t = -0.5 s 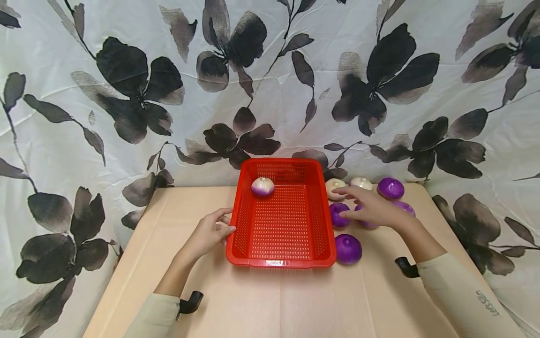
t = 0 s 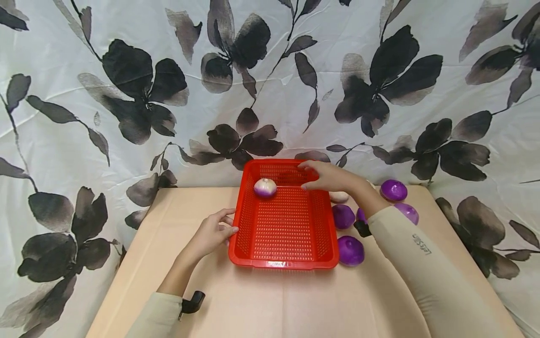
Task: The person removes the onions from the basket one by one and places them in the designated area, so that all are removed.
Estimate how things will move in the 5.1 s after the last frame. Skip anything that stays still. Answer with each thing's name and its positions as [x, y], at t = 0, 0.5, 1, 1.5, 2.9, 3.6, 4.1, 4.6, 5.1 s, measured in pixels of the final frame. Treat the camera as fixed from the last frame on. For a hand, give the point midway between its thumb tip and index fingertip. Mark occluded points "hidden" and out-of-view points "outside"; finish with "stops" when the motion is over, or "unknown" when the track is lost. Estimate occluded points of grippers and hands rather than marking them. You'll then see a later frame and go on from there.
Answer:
white and purple onion: [265, 188] [265, 188] [265, 188] [265, 188] [292, 154] [342, 181] [372, 213] [384, 240] [383, 248]
right hand: [299, 178] [277, 175] [267, 183] [264, 186] [289, 154] [342, 181] [374, 213] [385, 240] [385, 246]

